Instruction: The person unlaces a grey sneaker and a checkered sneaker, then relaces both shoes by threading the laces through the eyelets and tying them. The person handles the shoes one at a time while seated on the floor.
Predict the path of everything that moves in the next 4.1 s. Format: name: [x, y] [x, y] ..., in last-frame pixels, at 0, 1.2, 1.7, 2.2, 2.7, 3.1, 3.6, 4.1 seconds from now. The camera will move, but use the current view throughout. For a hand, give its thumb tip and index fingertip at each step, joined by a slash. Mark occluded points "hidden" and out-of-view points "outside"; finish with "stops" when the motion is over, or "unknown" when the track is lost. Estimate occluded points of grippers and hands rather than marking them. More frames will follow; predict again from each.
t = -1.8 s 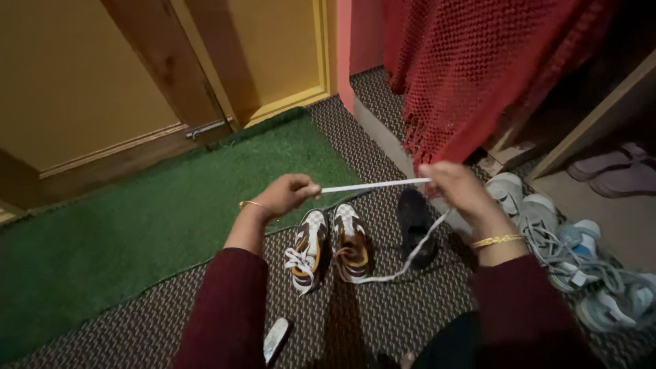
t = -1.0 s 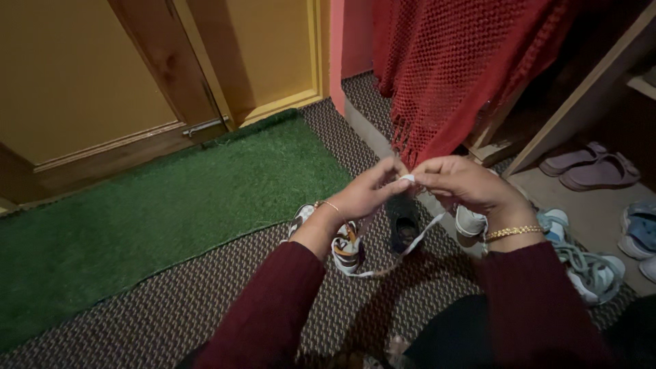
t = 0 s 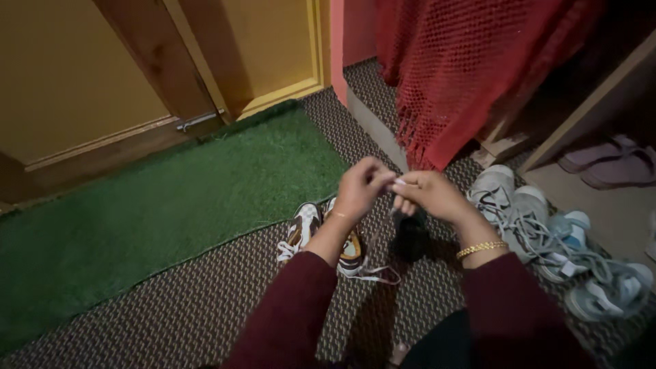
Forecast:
brown and white checkered sneaker: [351, 246] [339, 231] [328, 161] [232, 143] [135, 214] [135, 213] [140, 218] [141, 221]
white shoelace: [394, 210] [372, 219] [364, 224] [318, 294] [281, 329] [275, 327] [265, 312] [256, 319]
left hand: [389, 175]/[385, 176] [331, 232]/[340, 230] [311, 187]/[322, 174] [248, 167]/[251, 150] [200, 201]/[202, 185] [198, 205]/[199, 190] [216, 204]/[217, 198] [200, 206]/[222, 196]
right hand: [396, 186]/[388, 191] [407, 191]/[401, 190] [365, 180]/[368, 179] [290, 139]/[291, 136] [217, 197]/[217, 188] [213, 200]/[215, 190] [212, 196]/[215, 182] [197, 197]/[200, 185]

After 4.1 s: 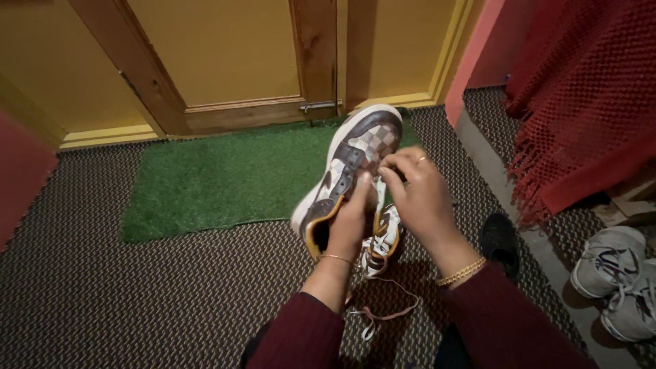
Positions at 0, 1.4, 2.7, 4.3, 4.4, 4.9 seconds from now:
brown and white checkered sneaker: [346, 174] [369, 174] [372, 185] [313, 174] [320, 175] [334, 179]
white shoelace: [400, 289] [407, 186] [391, 288] hidden [434, 189] [381, 169]
left hand: [365, 179]/[378, 177] [358, 174]/[373, 160] [390, 188]/[395, 173] [332, 182]/[327, 181] [336, 181]/[332, 180] [353, 186]/[352, 183]
right hand: [381, 170]/[386, 162] [449, 141]/[444, 140] [397, 169]/[402, 159] unknown

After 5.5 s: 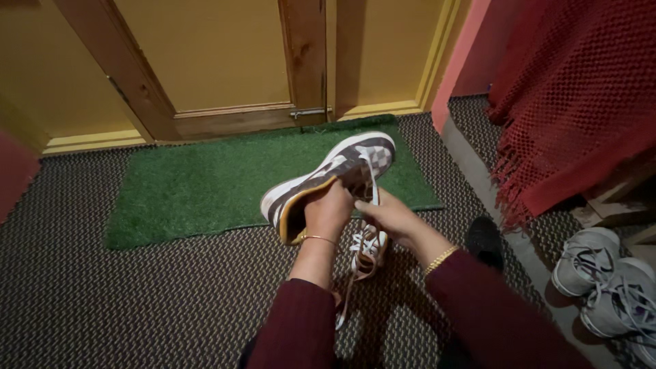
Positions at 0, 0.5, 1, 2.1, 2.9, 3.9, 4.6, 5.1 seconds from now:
brown and white checkered sneaker: [330, 178] [281, 180] [250, 180] [302, 173] [382, 190] [372, 179] [355, 178] [348, 181]
white shoelace: [373, 192] [417, 176] [446, 173] [434, 201] [393, 176] [385, 180] [368, 199] [373, 179]
left hand: [341, 188]/[340, 187] [300, 176]/[298, 174] [275, 178]/[272, 172] [302, 175]/[303, 163] [388, 196]/[394, 183] [355, 176]/[378, 174] [348, 177]/[355, 170] [370, 187]/[363, 177]
right hand: [363, 198]/[363, 197] [471, 161]/[476, 180] [590, 161]/[598, 184] [567, 149]/[575, 162] [403, 174]/[408, 173] [398, 187]/[394, 189] [379, 206]/[382, 205] [387, 190]/[392, 188]

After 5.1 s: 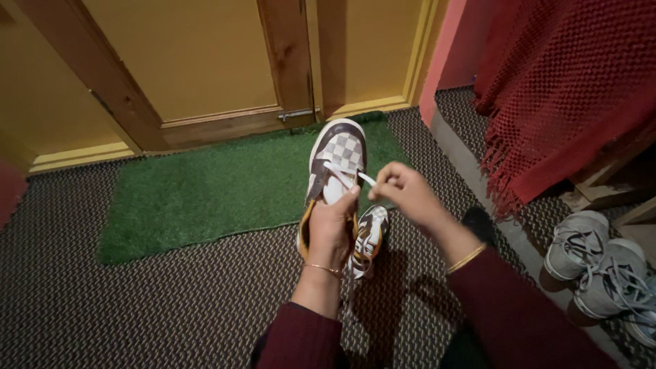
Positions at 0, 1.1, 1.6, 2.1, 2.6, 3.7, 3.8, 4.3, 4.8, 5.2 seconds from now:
brown and white checkered sneaker: [333, 181] [310, 192] [339, 190] [358, 191] [358, 189] [360, 204] [360, 204] [366, 205] [378, 201] [374, 196]
white shoelace: [359, 178] [444, 89] [442, 172] [373, 195] [372, 196] [387, 206] [388, 207] [396, 214] [399, 207] [395, 203]
left hand: [356, 186]/[348, 176] [324, 180]/[326, 190] [352, 180]/[352, 195] [374, 194]/[375, 190] [373, 197]/[381, 208] [391, 201]/[386, 197] [393, 203]/[387, 199] [401, 213]/[398, 201] [389, 219]/[398, 203] [382, 214]/[392, 196]
right hand: [373, 189]/[378, 186] outside [539, 33]/[526, 26] [377, 184]/[372, 185] [375, 189]/[376, 184] [396, 189]/[387, 178] [398, 191]/[388, 180] [402, 194]/[386, 183] [396, 189]/[391, 177] [403, 188]/[383, 184]

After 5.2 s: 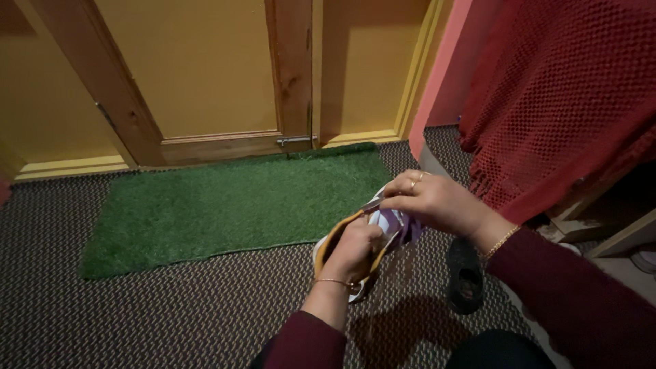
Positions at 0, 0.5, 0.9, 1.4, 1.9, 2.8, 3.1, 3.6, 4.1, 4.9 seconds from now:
brown and white checkered sneaker: [373, 217] [374, 217] [330, 191] [291, 186] [334, 194] [334, 196] [332, 195] [345, 202] [350, 199] [351, 198]
white shoelace: [395, 222] [391, 223] [362, 212] [379, 219] [344, 196] [349, 210] [351, 214] [358, 202] stops
left hand: [381, 235]/[390, 218] [380, 232]/[386, 215] [333, 205]/[325, 208] [298, 202]/[295, 202] [339, 210]/[336, 216] [337, 212]/[335, 214] [336, 212]/[334, 216] [349, 213]/[354, 214] [335, 205]/[346, 198] [329, 201]/[351, 189]
right hand: [403, 209]/[384, 204] [400, 207]/[378, 202] [411, 247]/[407, 248] [489, 250]/[488, 251] [354, 208]/[360, 201] [367, 236]/[367, 225] [370, 214]/[371, 222] [368, 204]/[369, 213] stops

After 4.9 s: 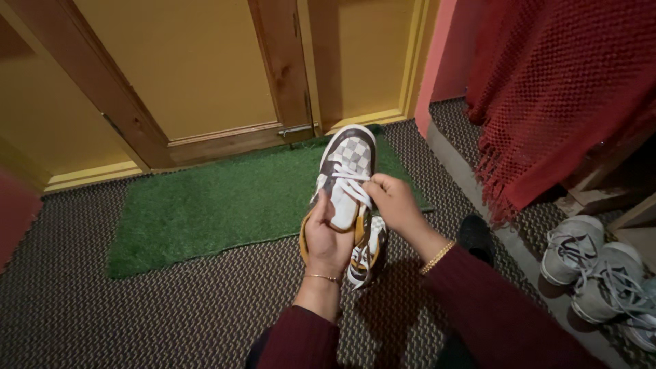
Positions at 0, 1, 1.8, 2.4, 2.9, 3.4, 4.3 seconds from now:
brown and white checkered sneaker: [343, 184] [328, 190] [301, 196] [271, 201] [294, 201] [313, 200] [322, 198]
white shoelace: [353, 184] [339, 195] [372, 179] [414, 186] [365, 226] [319, 200] [329, 196]
left hand: [320, 189]/[343, 175] [312, 187]/[324, 176] [296, 191]/[298, 186] [263, 194]/[266, 188] [287, 195]/[289, 189] [303, 195]/[305, 190] [308, 195]/[317, 185]
right hand: [365, 184]/[366, 194] [357, 209]/[358, 210] [449, 166]/[446, 158] [610, 177]/[601, 172] [396, 196]/[386, 196] [341, 208]/[337, 203] [349, 195]/[348, 189]

